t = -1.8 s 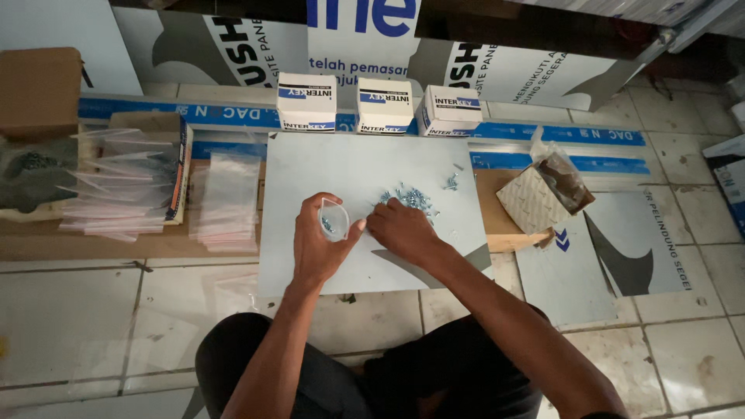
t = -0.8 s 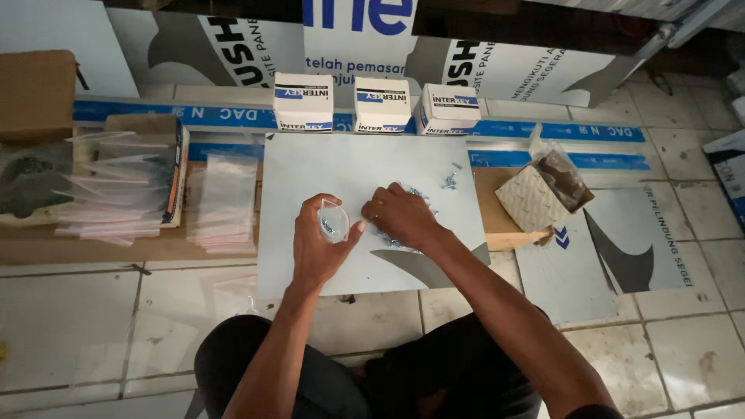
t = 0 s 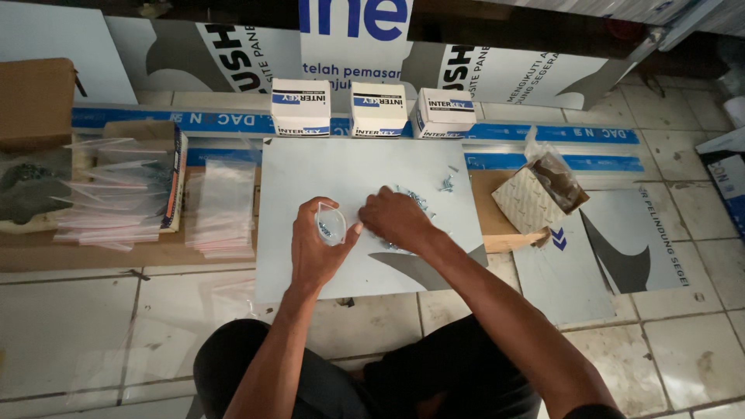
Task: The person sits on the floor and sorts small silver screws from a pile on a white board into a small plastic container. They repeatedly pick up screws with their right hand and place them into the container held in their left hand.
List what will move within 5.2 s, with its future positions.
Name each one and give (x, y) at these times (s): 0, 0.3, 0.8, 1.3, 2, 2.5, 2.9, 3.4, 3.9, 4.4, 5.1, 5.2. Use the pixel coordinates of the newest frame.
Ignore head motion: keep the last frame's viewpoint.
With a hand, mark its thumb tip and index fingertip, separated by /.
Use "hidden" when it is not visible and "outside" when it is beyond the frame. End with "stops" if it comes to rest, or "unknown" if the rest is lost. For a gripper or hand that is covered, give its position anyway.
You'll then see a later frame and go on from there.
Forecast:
right hand: (371, 224)/(372, 222) (345, 213)/(348, 207) (415, 179)/(411, 178) (390, 175)/(390, 175) (403, 184)/(402, 187) (386, 185)/(386, 185) (339, 214)/(334, 208) (390, 193)/(386, 192) (395, 191)/(394, 194) (343, 209)/(341, 205) (390, 197)/(391, 197) (386, 189)/(384, 184)

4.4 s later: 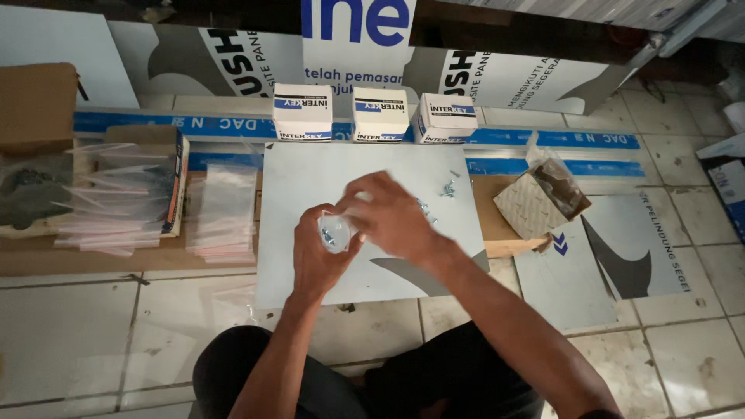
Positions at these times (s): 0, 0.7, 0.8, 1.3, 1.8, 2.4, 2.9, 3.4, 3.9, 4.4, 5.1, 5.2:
right hand: (345, 217)/(343, 212) (391, 204)/(392, 203) (388, 196)/(386, 191) (377, 195)/(369, 185) (382, 208)/(381, 206) (341, 223)/(335, 216) (393, 211)/(392, 211) (363, 209)/(355, 203) (398, 196)/(394, 195) (387, 208)/(389, 208) (392, 201)/(397, 196) (391, 202)/(397, 197)

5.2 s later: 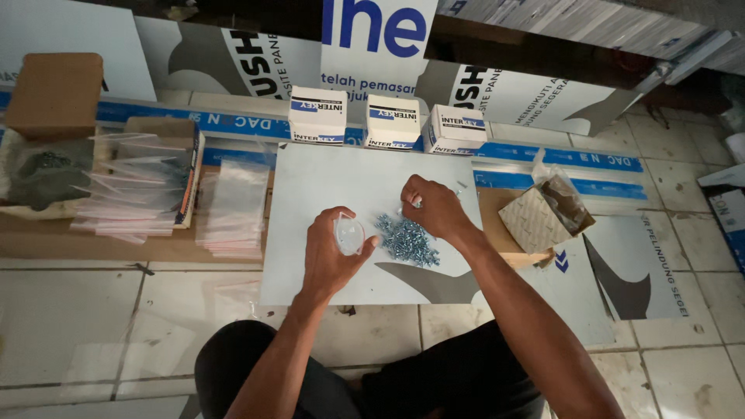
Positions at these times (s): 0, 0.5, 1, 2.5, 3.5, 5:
right hand: (400, 205)/(406, 201) (358, 228)/(353, 218) (417, 199)/(416, 200) (445, 228)/(448, 227) (440, 234)/(442, 233) (439, 216)/(440, 216)

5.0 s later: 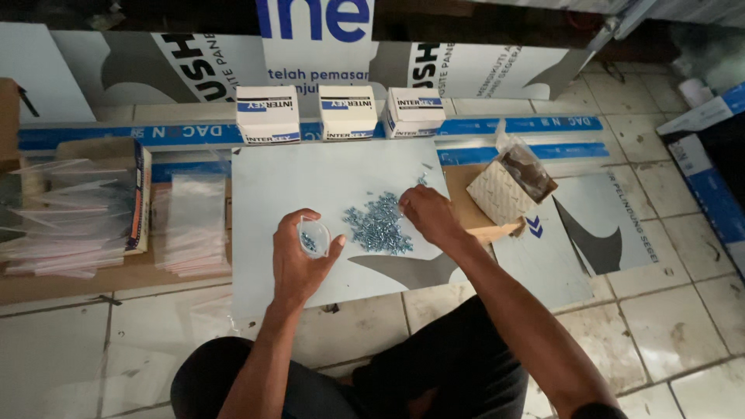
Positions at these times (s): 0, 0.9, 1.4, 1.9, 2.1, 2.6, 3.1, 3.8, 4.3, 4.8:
left hand: (342, 241)/(314, 217) (344, 242)/(315, 219) (345, 243)/(316, 217) (343, 245)/(314, 217) (341, 243)/(314, 218) (343, 242)/(315, 219) (340, 241)/(316, 217) (343, 244)/(313, 220) (345, 246)/(313, 217) (339, 256)/(310, 223)
right hand: (403, 204)/(404, 203) (408, 215)/(401, 209) (391, 214)/(389, 206) (356, 214)/(352, 207) (420, 221)/(415, 217) (414, 235)/(412, 231) (323, 238)/(322, 228) (404, 218)/(405, 213) (350, 220)/(352, 216) (328, 256)/(339, 244)

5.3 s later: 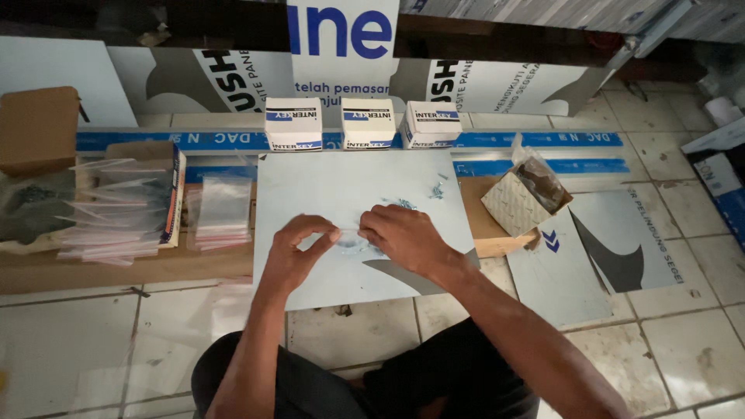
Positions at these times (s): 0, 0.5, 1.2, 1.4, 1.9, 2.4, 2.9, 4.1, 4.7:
small clear zip bag with screws: (348, 241) (350, 235) (348, 243) (342, 245) (345, 246) (165, 113) (140, 170) hidden hidden
bunch of filled zip bags: (119, 213) (119, 213) (119, 213) (119, 213) (119, 213) (119, 213) (119, 213) (149, 210) (136, 221)
left hand: (340, 235)/(339, 232) (337, 229)/(336, 231) (342, 237)/(344, 233) (340, 230)/(342, 235) (334, 238)/(347, 233) (131, 103)/(143, 92) (119, 160)/(123, 153) (176, 150)/(151, 160) (170, 170)/(151, 182)
right hand: (365, 233)/(368, 231) (372, 226)/(373, 228) (358, 229)/(363, 234) (354, 230)/(358, 227) (367, 235)/(365, 240) (443, 258)/(431, 249) (481, 286)/(470, 276) (175, 265)/(160, 227) (173, 240)/(166, 238)

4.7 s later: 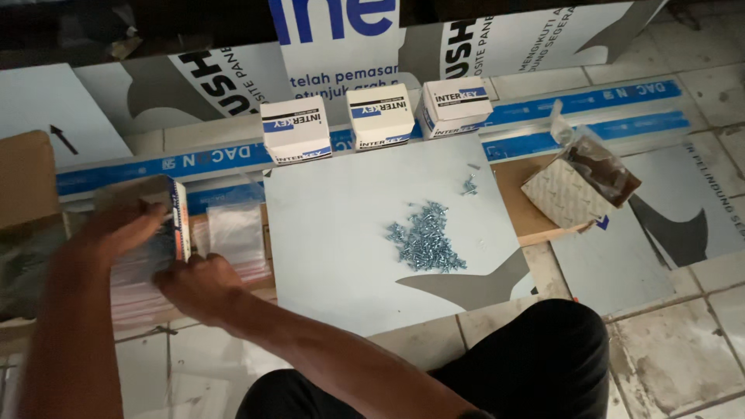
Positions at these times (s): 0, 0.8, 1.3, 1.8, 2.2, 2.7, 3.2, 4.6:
empty clear zip bag: hidden hidden (224, 248) (224, 248) (220, 253) (231, 259) (374, 301) (400, 292)
bunch of filled zip bags: (142, 274) (154, 264) (105, 285) stops
left hand: (168, 207)/(151, 221) (170, 199)/(167, 205) (187, 230)/(183, 217) (230, 272)/(237, 257) (220, 257)/(222, 259) (217, 243)/(220, 233) (367, 274)/(360, 241) (388, 271)/(385, 284)
right hand: (185, 287)/(177, 286) (214, 293)/(201, 269) (385, 233)/(379, 223) (450, 249)/(444, 242) (459, 253)/(453, 248) (439, 264)/(431, 258) (357, 303)/(349, 289) (411, 284)/(403, 282)

